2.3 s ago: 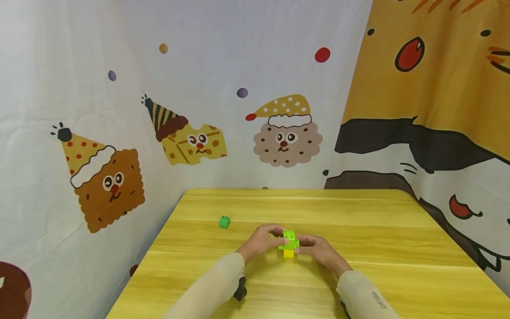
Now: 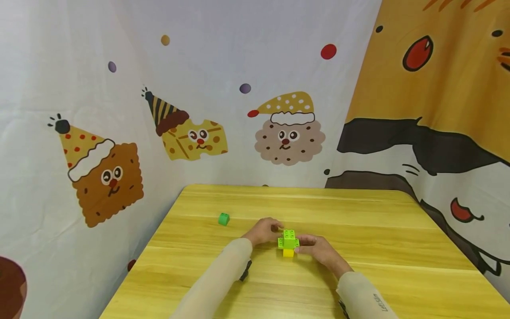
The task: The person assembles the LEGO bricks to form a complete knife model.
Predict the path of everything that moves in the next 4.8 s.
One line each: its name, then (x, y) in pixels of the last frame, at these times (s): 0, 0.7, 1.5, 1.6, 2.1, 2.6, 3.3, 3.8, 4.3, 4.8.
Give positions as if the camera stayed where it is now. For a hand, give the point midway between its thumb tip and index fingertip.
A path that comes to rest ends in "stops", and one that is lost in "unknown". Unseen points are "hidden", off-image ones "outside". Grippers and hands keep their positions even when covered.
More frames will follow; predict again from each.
lime green square brick: hidden hidden hidden hidden (286, 230) (277, 224) (274, 219) (276, 218) (280, 219) (286, 225)
left hand: (285, 234) (288, 235) (291, 235) (291, 236) (286, 233) (278, 228) (275, 223) (277, 221) (281, 222) (287, 227)

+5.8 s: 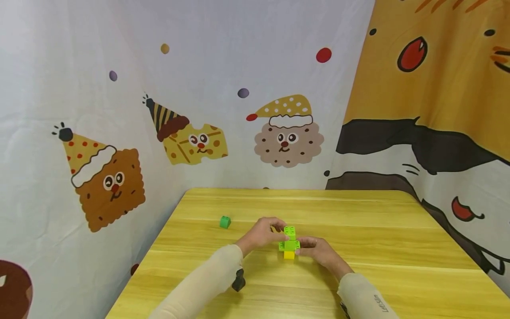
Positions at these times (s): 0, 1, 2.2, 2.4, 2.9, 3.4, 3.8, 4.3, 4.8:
left hand: (290, 235) (292, 234) (291, 233) (290, 233) (292, 234) (291, 233) (291, 233) (280, 227) (251, 214)

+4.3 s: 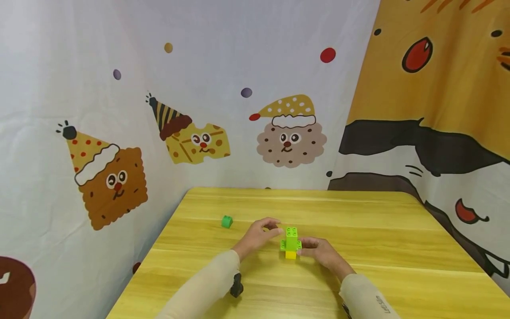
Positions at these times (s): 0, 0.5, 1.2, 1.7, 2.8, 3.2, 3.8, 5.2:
dark green curved brick: (227, 222) (227, 222) (227, 222) (227, 222) (236, 222) (238, 222) stops
left hand: (283, 227) (253, 213) (222, 211) (222, 215) (236, 223) (235, 220) (238, 222) (242, 223)

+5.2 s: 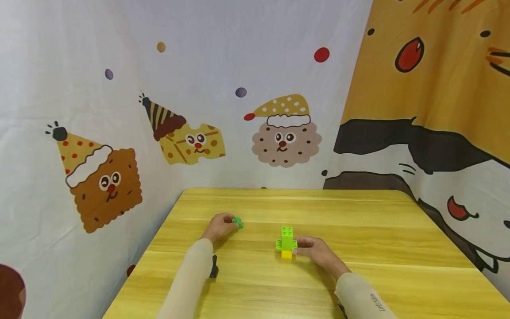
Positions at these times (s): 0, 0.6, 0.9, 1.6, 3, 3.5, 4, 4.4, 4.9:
dark green curved brick: (237, 222) (249, 217) (254, 216) (261, 214) (284, 223) (286, 226) stops
left hand: (238, 223) (249, 218) (254, 216) (263, 216) (284, 223) (287, 227) stops

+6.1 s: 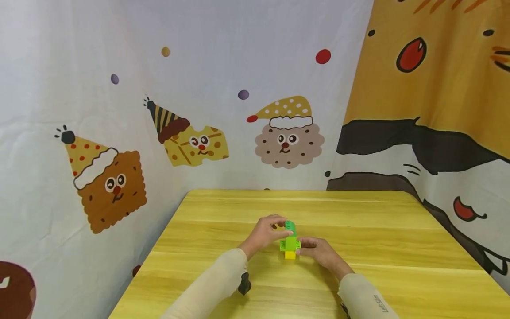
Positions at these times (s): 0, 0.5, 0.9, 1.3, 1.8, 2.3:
dark green curved brick: (291, 229) (290, 228) (291, 228) (290, 228) (289, 225) (284, 221)
left hand: (294, 230) (289, 225) (290, 226) (288, 227) (288, 223) (283, 218)

